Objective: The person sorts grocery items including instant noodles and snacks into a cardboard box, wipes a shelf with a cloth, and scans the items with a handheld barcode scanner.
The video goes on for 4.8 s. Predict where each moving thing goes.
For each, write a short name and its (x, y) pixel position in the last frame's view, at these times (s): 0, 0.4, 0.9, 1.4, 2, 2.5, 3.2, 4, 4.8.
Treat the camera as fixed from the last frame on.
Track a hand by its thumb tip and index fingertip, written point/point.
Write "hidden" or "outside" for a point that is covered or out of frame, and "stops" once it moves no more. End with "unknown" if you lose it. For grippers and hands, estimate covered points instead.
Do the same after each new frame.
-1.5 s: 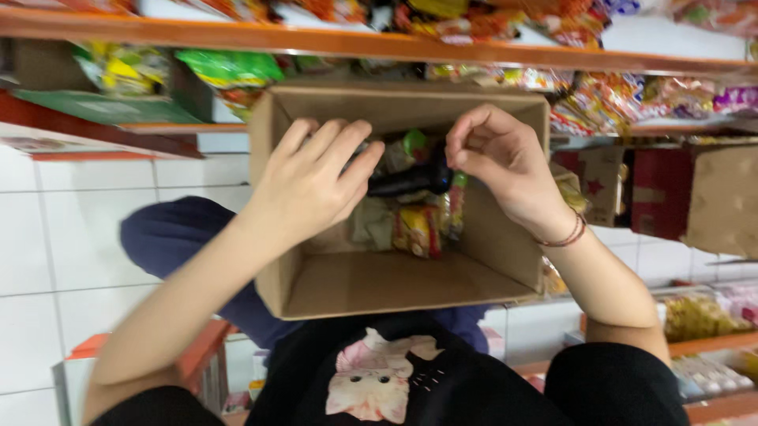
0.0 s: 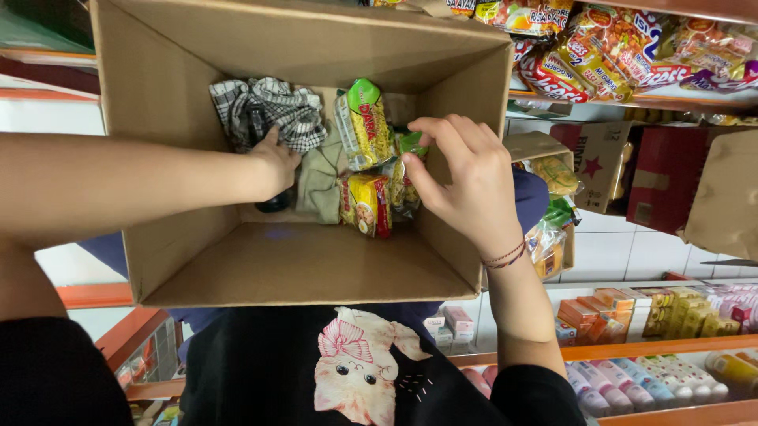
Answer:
large open cardboard box: (308, 160) (308, 160) (305, 202) (244, 269) outside outside outside (43, 215) outside
black handheld barcode scanner: (270, 180) (250, 186) (250, 186) (250, 186) (250, 186) (250, 186) (250, 186) (250, 186) hidden
left hand: (262, 187)/(284, 165) (289, 153)/(291, 148) (165, 181)/(128, 215) (92, 241)/(80, 282) outside outside outside (67, 271)/(78, 277) (145, 145)/(137, 124)
right hand: (410, 154)/(415, 131) (425, 151)/(436, 146) (475, 191)/(508, 231) (508, 223)/(523, 263) (429, 149)/(515, 192) outside/(76, 84) outside/(36, 126) (34, 180)/(63, 165) (189, 122)/(219, 128)

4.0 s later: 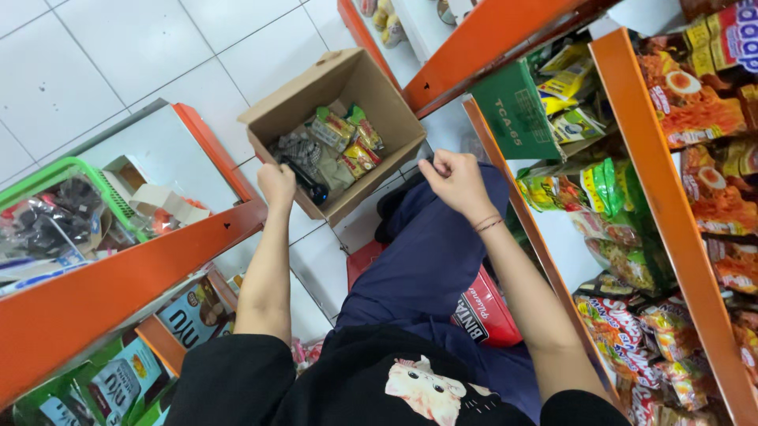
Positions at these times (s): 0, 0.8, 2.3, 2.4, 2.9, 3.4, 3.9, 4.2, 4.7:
large open cardboard box: (334, 136) (324, 101) stops
green spray bottle: outside outside outside outside outside outside outside outside (587, 414)
left hand: (283, 164)/(281, 172) (546, 246)/(561, 239) (544, 421)/(552, 422) (549, 413)/(556, 414) (547, 420)/(552, 419) (532, 402)/(545, 405) (533, 410)/(534, 404) outside/(569, 423) outside/(593, 395)
right hand: (422, 163)/(448, 175) (569, 253)/(578, 270) (484, 425)/(477, 421) (483, 421)/(475, 418) outside/(501, 416) outside/(526, 424) outside outside/(500, 420) outside/(514, 419)

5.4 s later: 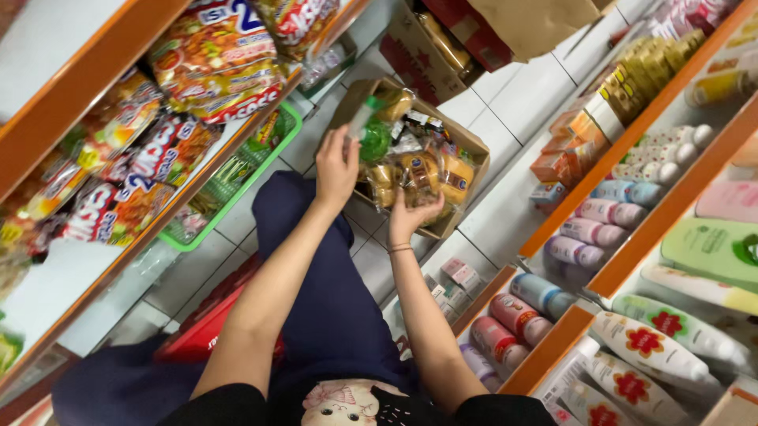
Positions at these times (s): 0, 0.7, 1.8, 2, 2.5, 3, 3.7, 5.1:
green spray bottle: (372, 136) (148, 341) outside outside outside (0, 422) (53, 356) (223, 187)
bread bun in clear wrapper: (418, 174) (391, 174) stops
left hand: (355, 134)/(351, 119) (138, 398)/(64, 365) outside outside outside (24, 403)/outside (87, 321)/(52, 311) (242, 166)/(215, 145)
right hand: (400, 184)/(446, 184) (187, 341)/(172, 286) outside outside (20, 417)/outside (140, 304)/(120, 292) (145, 257)/(130, 242) (303, 89)/(290, 78)

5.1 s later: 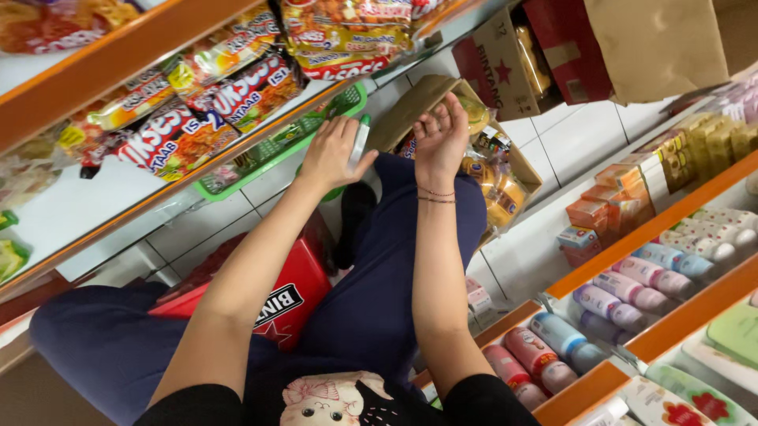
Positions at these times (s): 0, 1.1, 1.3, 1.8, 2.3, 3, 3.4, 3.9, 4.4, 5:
green spray bottle: (341, 166) (440, 133) (442, 134) (470, 159) stops
left hand: (373, 155)/(357, 128) (446, 168)/(460, 147) (447, 173)/(461, 137) (333, 195)/(322, 164) (83, 408)/(67, 409) outside (224, 390)/(227, 385) (247, 359)/(248, 352) (191, 406)/(189, 405) outside
right hand: (460, 109)/(447, 94) (546, 146)/(533, 137) (534, 137)/(521, 128) (375, 132)/(368, 128) (134, 320)/(126, 319) outside (169, 414)/(165, 413) (177, 410)/(171, 408) (175, 411)/(171, 409) outside

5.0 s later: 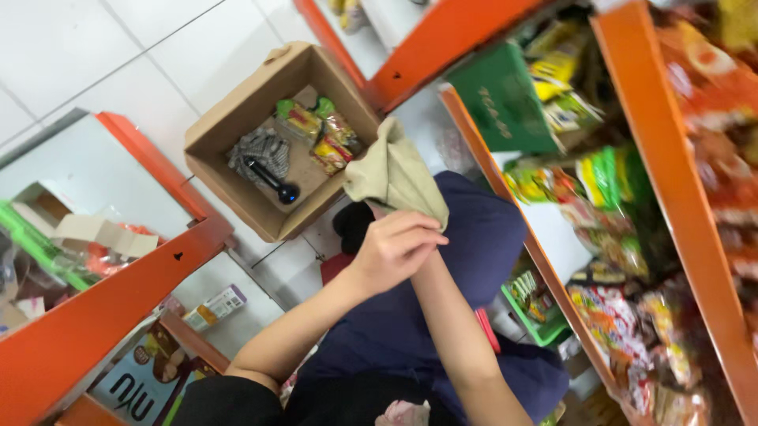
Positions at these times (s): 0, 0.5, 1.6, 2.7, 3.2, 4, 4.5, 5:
pale green cloth: (396, 178) (757, 401) (580, 154) (464, 29) (533, 128) (561, 116) (583, 111) (523, 49)
left hand: (430, 241)/(438, 236) (516, 257)/(527, 257) (505, 153)/(484, 129) (432, 56)/(410, 33) (480, 155)/(476, 133) (468, 134)/(485, 123) (478, 139)/(498, 133) (444, 79)/(458, 66)
right hand: (406, 165)/(382, 148) (543, 277)/(513, 235) (536, 215)/(544, 200) (496, 204)/(526, 172) (494, 204)/(519, 173) (499, 206)/(516, 180) stops

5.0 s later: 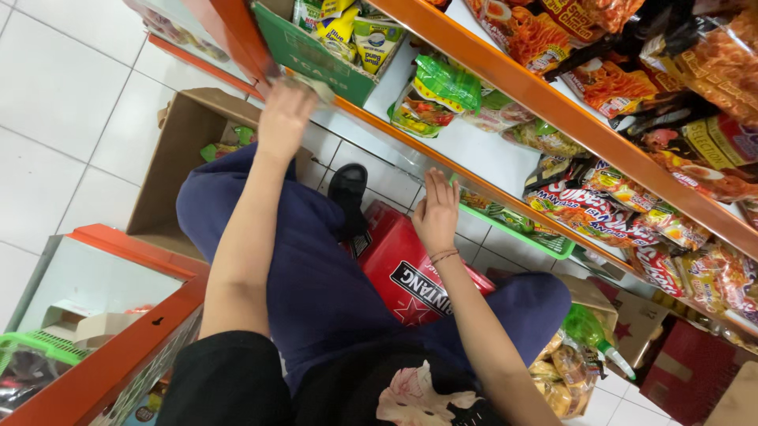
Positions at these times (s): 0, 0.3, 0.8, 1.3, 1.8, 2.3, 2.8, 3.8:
pale green cloth: (303, 88) (352, 114) (352, 119) (413, 140) (496, 172) (495, 169) (430, 130) (461, 151)
left hand: (311, 112)/(317, 96) (350, 145)/(364, 130) (353, 143)/(362, 133) (420, 169)/(433, 158) (484, 196)/(504, 190) (490, 186)/(513, 173) (422, 147)/(440, 135) (441, 172)/(468, 169)
right hand: (427, 200)/(428, 172) (426, 200)/(428, 173) (424, 201)/(427, 175) (463, 213)/(468, 189) (481, 235)/(491, 217) (485, 234)/(498, 216) (493, 231)/(504, 215) (546, 232)/(558, 216)

